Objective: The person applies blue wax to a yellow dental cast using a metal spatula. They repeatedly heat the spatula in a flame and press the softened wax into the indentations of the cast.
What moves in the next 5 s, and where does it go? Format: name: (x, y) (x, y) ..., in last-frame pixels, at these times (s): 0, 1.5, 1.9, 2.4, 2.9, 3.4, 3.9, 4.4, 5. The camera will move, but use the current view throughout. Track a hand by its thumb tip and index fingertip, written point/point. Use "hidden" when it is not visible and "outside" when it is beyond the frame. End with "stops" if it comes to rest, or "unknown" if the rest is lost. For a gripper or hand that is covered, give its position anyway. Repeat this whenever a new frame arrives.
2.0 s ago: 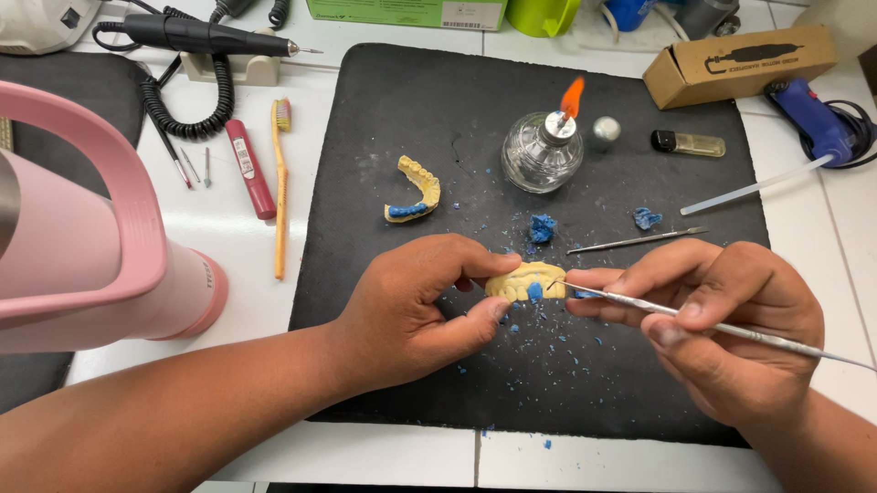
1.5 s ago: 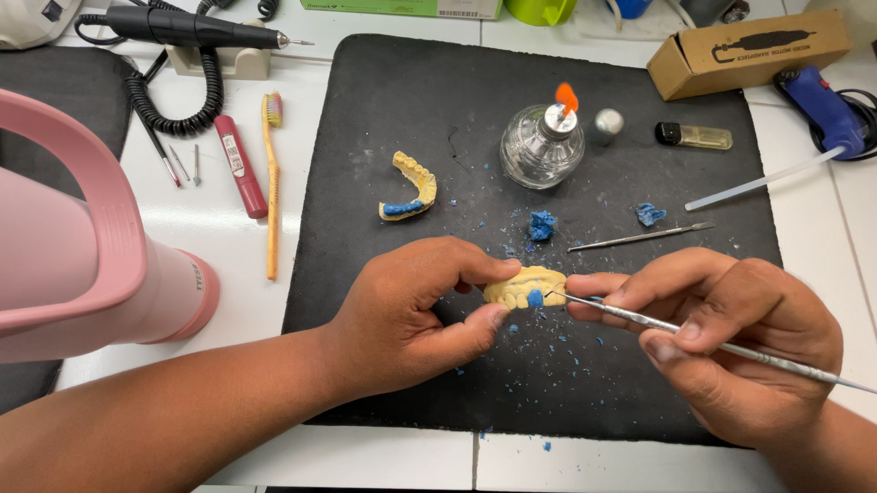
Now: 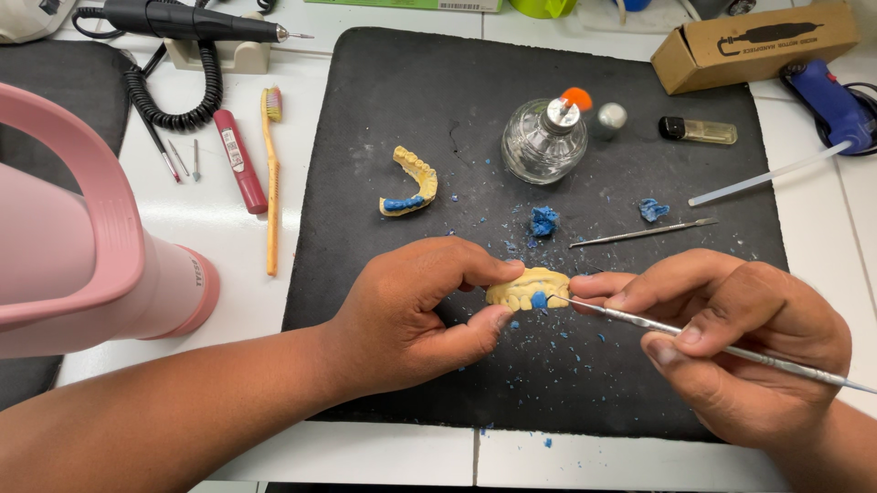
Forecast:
yellow dental cast with one blue wax tooth: (529, 289) (506, 230) (509, 235) (493, 221) (502, 251) (510, 261) (511, 266) (514, 269) (524, 279)
double-ended metal wax spatula with hooked tips: (715, 346) (656, 321) (655, 318) (728, 193) (680, 155) (681, 149) (670, 158) (704, 267) (715, 317)
left hand: (502, 318)/(509, 279) (482, 261)/(478, 227) (485, 267)/(484, 232) (469, 251)/(468, 221) (479, 281)/(480, 250) (484, 290)/(489, 257) (490, 292)/(493, 258) (485, 298)/(489, 254) (497, 311)/(503, 267)
right hand: (660, 335)/(682, 330) (578, 321)/(590, 311) (580, 319)/(594, 312) (671, 178)/(683, 172) (639, 136)/(643, 126) (642, 130)/(644, 122) (620, 141)/(629, 129) (653, 259)/(665, 257) (648, 313)/(674, 318)

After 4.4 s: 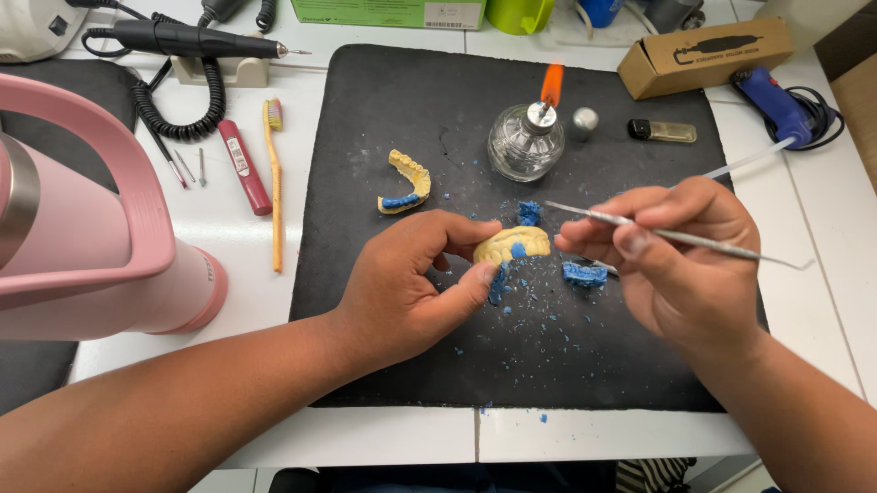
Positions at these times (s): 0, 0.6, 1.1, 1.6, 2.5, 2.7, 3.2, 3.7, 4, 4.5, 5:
yellow dental cast with one blue wax tooth: (513, 246) (523, 255) (523, 258) (523, 258) (525, 261) (525, 260) (505, 214) (505, 222) (503, 220) (493, 221) (494, 227)
double-ended metal wax spatula with hooked tips: (678, 237) (690, 281) (687, 286) (692, 291) (691, 287) (699, 275) (636, 301) (632, 292) (642, 292) (678, 177) (643, 150)
left hand: (488, 274)/(490, 235) (499, 285)/(504, 244) (499, 289)/(504, 248) (499, 291)/(504, 250) (500, 292)/(505, 251) (501, 288)/(503, 248) (483, 241)/(480, 211) (485, 250)/(482, 221) (484, 248)/(481, 222) (474, 246)/(471, 222) (475, 252)/(474, 228)
right hand: (635, 233)/(645, 231) (632, 282)/(655, 282) (632, 288)/(654, 289) (635, 294)/(654, 288) (634, 288)/(654, 282) (651, 277)/(671, 266) (563, 305)/(571, 296) (561, 299)/(571, 293) (569, 297)/(580, 291) (629, 166)/(631, 164) (618, 141)/(608, 120)

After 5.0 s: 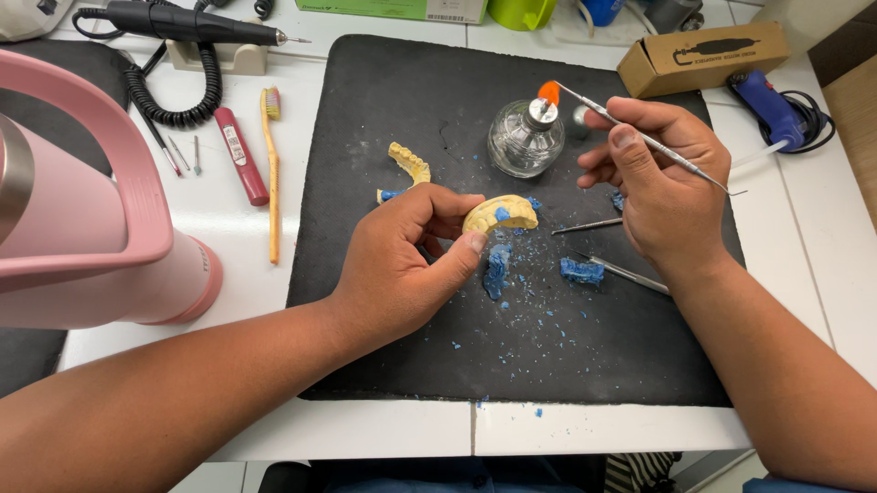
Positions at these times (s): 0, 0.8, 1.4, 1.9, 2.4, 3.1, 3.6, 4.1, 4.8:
yellow dental cast with one blue wax tooth: (500, 214) (505, 219) (524, 237) stops
double-ended metal wax spatula with hooked tips: (647, 140) (662, 164) (688, 265) stops
left hand: (480, 239)/(480, 215) (487, 245)/(487, 216) (500, 267)/(505, 228) stops
right hand: (623, 130)/(613, 109) (631, 159)/(629, 151) (645, 267)/(657, 257) (643, 268)/(651, 259) (645, 270)/(651, 261) stops

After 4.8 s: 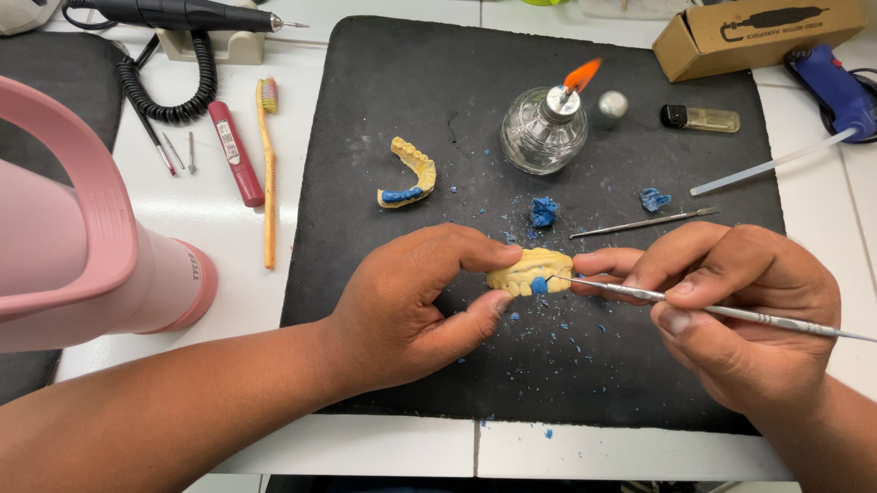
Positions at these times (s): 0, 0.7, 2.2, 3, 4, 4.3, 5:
yellow dental cast with one blue wax tooth: (530, 271) (498, 207) (502, 216) (511, 236) (533, 270) stops
double-ended metal wax spatula with hooked tips: (717, 310) (669, 302) (716, 157) (703, 172) (718, 299) (718, 299) (714, 293)
left hand: (503, 305)/(510, 260) (477, 240)/(473, 205) (480, 245)/(480, 217) (488, 262)/(490, 229) (503, 301)/(511, 262) (504, 302)/(512, 264) (504, 307)/(509, 270)
right hand: (675, 306)/(684, 302) (602, 304)/(613, 300) (691, 152)/(697, 147) (675, 164)/(685, 168) (670, 297)/(697, 295) stops

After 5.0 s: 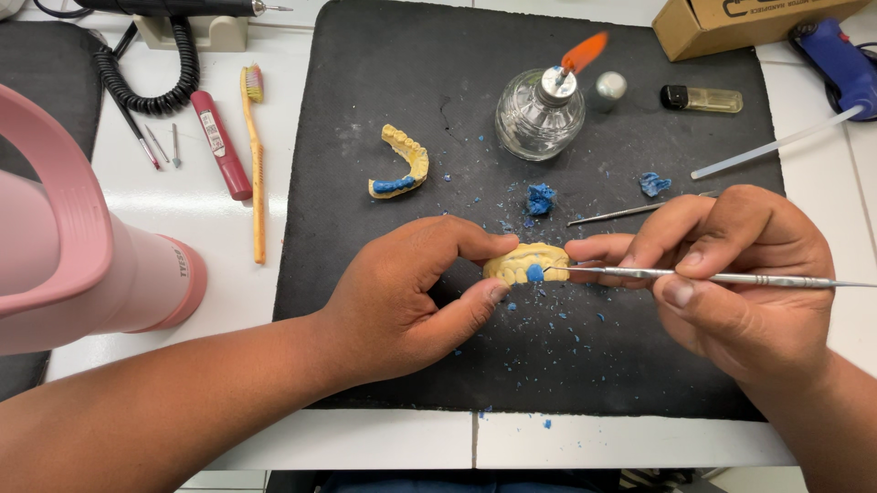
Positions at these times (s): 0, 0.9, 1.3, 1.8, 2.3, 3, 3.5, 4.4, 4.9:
yellow dental cast with one blue wax tooth: (528, 263) (517, 237) (493, 196) (497, 204) (490, 193) (514, 231) (529, 254) stops
double-ended metal wax spatula with hooked tips: (713, 277) (730, 244) (640, 299) (643, 300) (729, 185) (713, 213) (718, 292) (710, 293) (710, 294)
left hand: (497, 295)/(502, 257) (484, 265)/(487, 233) (468, 227)/(469, 200) (472, 232)/(470, 208) (466, 221)/(469, 199) (484, 263)/(486, 225) (496, 289)/(506, 243) stops
right hand: (669, 278)/(696, 274) (688, 247)/(709, 237) (571, 302)/(589, 297) (568, 303)/(588, 299) (700, 176)/(698, 177) (674, 205)/(689, 205) (669, 291)/(706, 297) (661, 289)/(694, 297) (660, 292)/(694, 300)

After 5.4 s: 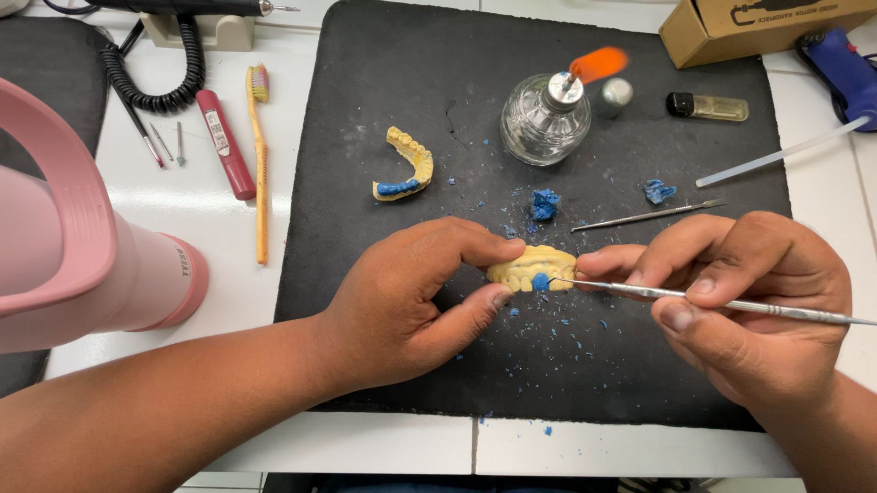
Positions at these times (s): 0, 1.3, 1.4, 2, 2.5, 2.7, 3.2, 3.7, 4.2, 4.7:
yellow dental cast with one blue wax tooth: (533, 268) (516, 266) (523, 273) (535, 302) (521, 313) (502, 294) (480, 291) (479, 271) (497, 271) (504, 273)
double-ended metal wax spatula with hooked tips: (721, 303) (702, 269) (660, 293) (650, 301) (632, 309) (650, 307) (666, 286) (664, 285) (667, 284) (636, 297)
left hand: (501, 302)/(510, 257) (492, 282)/(493, 258) (498, 293)/(500, 268) (512, 352)/(523, 278) (518, 368)/(545, 264) (514, 357)/(514, 249) (508, 344)/(472, 252) (498, 310)/(477, 235) (492, 301)/(505, 236) (511, 328)/(504, 234)
right hand: (668, 301)/(702, 306) (641, 271)/(617, 234) (594, 303)/(594, 266) (585, 314)/(601, 297) (564, 322)/(585, 301) (583, 313)/(599, 287) (628, 264)/(636, 241) (618, 269)/(613, 249) (617, 290)/(602, 267) (573, 301)/(580, 274)

